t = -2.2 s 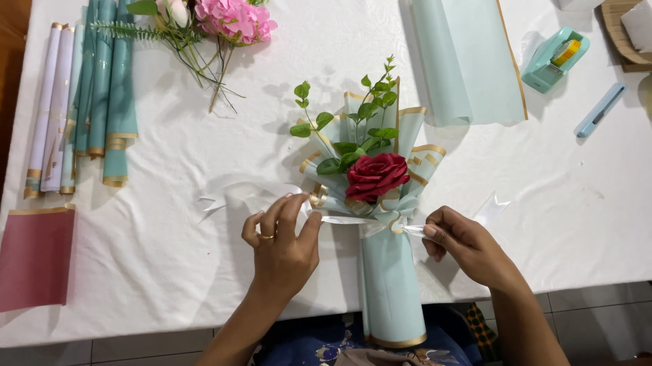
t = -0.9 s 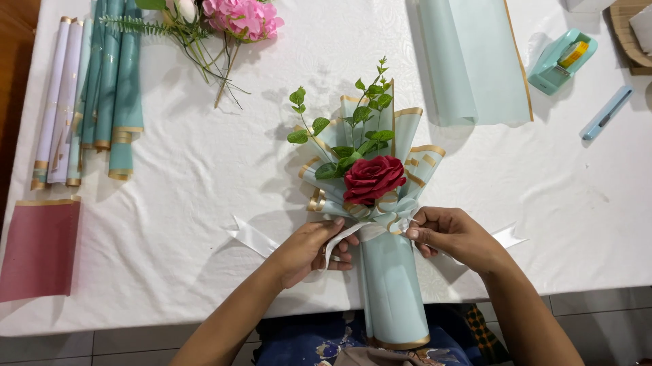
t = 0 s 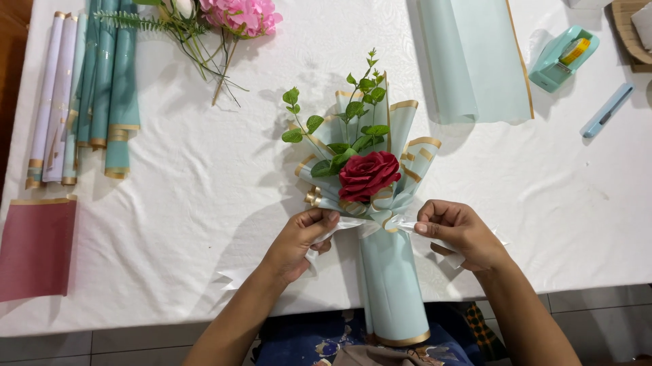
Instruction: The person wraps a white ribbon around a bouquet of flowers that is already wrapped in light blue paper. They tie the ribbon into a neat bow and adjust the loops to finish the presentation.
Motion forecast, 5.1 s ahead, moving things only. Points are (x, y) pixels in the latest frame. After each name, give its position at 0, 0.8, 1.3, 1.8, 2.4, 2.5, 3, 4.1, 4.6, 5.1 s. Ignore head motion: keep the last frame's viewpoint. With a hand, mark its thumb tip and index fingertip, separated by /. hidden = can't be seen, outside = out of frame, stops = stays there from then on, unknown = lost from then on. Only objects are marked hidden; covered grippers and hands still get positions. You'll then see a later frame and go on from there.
white satin ribbon: (371, 225) (378, 238) (377, 243) (378, 241) (372, 240) (370, 236) (367, 238) (380, 247) (372, 238) (363, 244)
red rose bouquet in light blue paper: (377, 201) (387, 209) (384, 214) (380, 211) stops
left hand: (340, 214)/(333, 223) (343, 241)/(345, 249) (336, 247)/(333, 257) (324, 245)/(332, 254) (331, 223)/(339, 224) (329, 220)/(335, 223) (330, 227)/(336, 240) (376, 261)/(376, 267) (352, 222)/(357, 235) (355, 242)/(360, 250)
right hand: (418, 227)/(422, 230) (418, 238)/(423, 241) (434, 240)/(438, 254) (457, 240)/(453, 251) (433, 264)/(429, 265) (421, 265)/(416, 264) (403, 260)/(404, 260) (412, 270)/(411, 271) (408, 264)/(415, 265) (403, 266)/(412, 263)

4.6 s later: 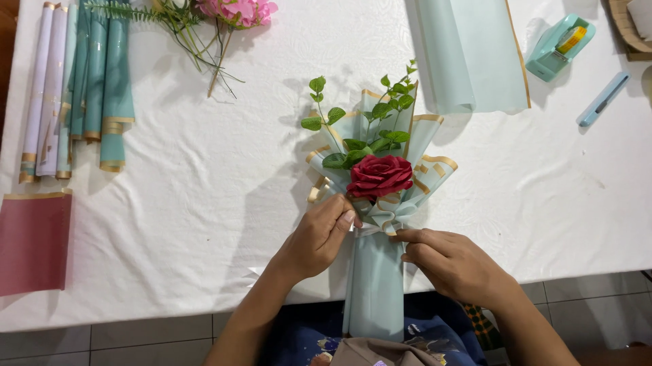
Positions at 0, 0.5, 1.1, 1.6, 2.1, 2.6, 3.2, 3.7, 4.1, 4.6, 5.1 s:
white satin ribbon: (371, 230) (362, 235) (362, 234) (362, 234) (364, 245) (376, 243) (378, 235) (375, 235) (378, 237) (386, 239) (383, 239)
left hand: (351, 214)/(356, 226) (355, 233)/(359, 241) (362, 248)/(348, 246) (342, 263)/(319, 259) (354, 260)/(354, 262) (371, 245)/(375, 247) (374, 236)/(376, 241) (378, 237)/(373, 242) (378, 234)/(374, 242) (365, 237)/(377, 235) (375, 229)/(379, 231)
right hand: (407, 256)/(414, 256) (402, 257)/(411, 254) (404, 254)/(409, 249) (404, 255)/(410, 250) (402, 256)/(409, 251) (403, 253)/(412, 250) (406, 240)/(409, 247) (407, 228)/(410, 235) (433, 252)/(429, 261) (425, 270)/(418, 269) (396, 261)/(386, 261)

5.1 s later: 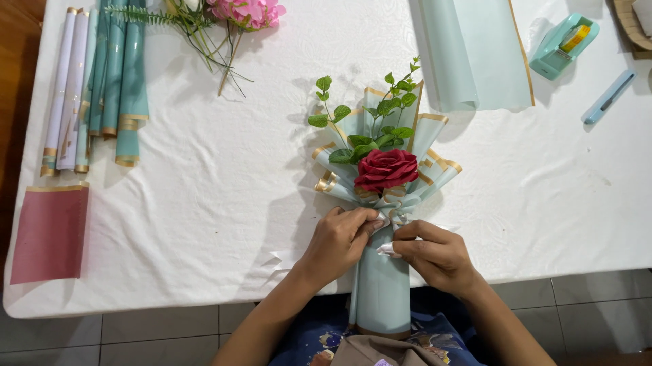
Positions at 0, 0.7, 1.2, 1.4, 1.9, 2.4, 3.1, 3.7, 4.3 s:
white satin ribbon: (385, 230) (374, 224) (372, 226) (370, 221) (376, 221) (373, 223) (374, 229) (377, 228) (380, 227)
left hand: (378, 221)/(382, 222) (369, 225)/(377, 215) (366, 227)/(381, 206) (363, 233)/(374, 210) (364, 233)/(373, 191) (381, 234)/(370, 176) (366, 228)/(368, 184) (369, 228)/(381, 192) (367, 221)/(388, 200)
right hand: (398, 251)/(388, 251) (399, 233)/(373, 227) (383, 233)/(379, 212) (381, 226)/(394, 222) (376, 226)/(385, 209) (379, 222)/(384, 218) (387, 237)/(389, 236) (391, 231)/(387, 232) (390, 229)/(386, 227)

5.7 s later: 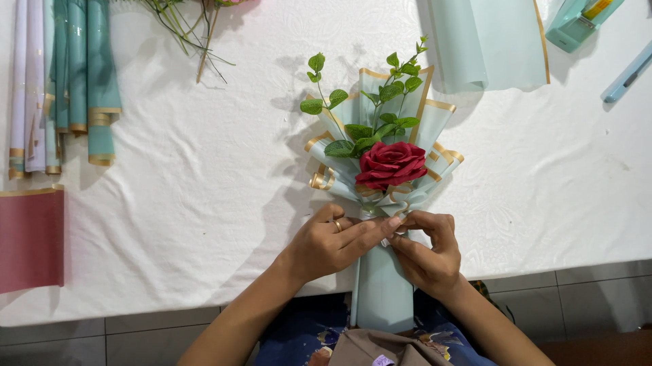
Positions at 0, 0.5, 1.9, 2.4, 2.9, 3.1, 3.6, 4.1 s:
white satin ribbon: (386, 240) (387, 238) (388, 235) (382, 233) (410, 239) (408, 239) (414, 241) (404, 244)
left hand: (367, 227)/(399, 220) (371, 223)/(404, 215) (372, 232)/(393, 200) (367, 233)/(387, 197) (374, 235)/(395, 198) (370, 231)/(385, 193) (377, 238)/(396, 211) (366, 236)/(386, 211)
right hand: (392, 233)/(387, 239) (394, 231)/(389, 237) (386, 232)/(395, 220) (391, 236)/(394, 228) (407, 222)/(412, 218) (407, 234)/(415, 219) (426, 263)/(419, 259) (424, 269)/(425, 276)

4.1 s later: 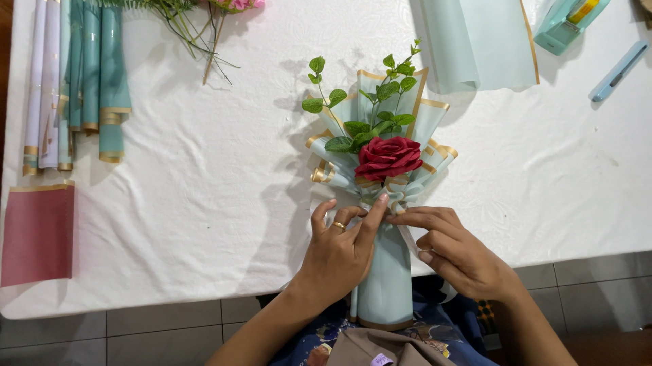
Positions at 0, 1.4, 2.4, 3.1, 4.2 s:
white satin ribbon: (401, 230) (366, 213) (378, 221) (392, 208) (394, 210)
left hand: (366, 223)/(384, 198) (350, 227)/(332, 201) (375, 226)/(378, 224) (371, 215)/(392, 204) (372, 214)/(392, 211)
right hand: (421, 252)/(422, 259) (402, 242)/(394, 242) (399, 241)/(382, 245) (408, 245)/(391, 248) (425, 230)/(408, 237)

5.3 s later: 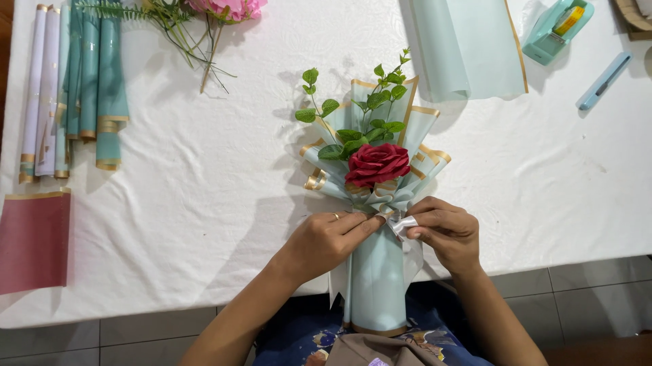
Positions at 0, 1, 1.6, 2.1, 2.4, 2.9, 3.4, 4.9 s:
white satin ribbon: (396, 223) (372, 230) (370, 221) (374, 223) (372, 230) (366, 231) (376, 223) (377, 211)
left hand: (365, 222)/(384, 219) (362, 223)/(376, 206) (355, 225)/(374, 203) (353, 222)/(371, 213) (352, 219)/(371, 212) (348, 223)/(356, 227) (362, 229)/(374, 227) (323, 212)/(333, 214)
right hand: (408, 232)/(405, 223) (383, 239)/(384, 237) (380, 221)/(391, 218) (377, 228)/(386, 206) (377, 229)/(381, 222) (377, 233)/(374, 228) (381, 222)/(380, 217) (427, 197)/(461, 194)

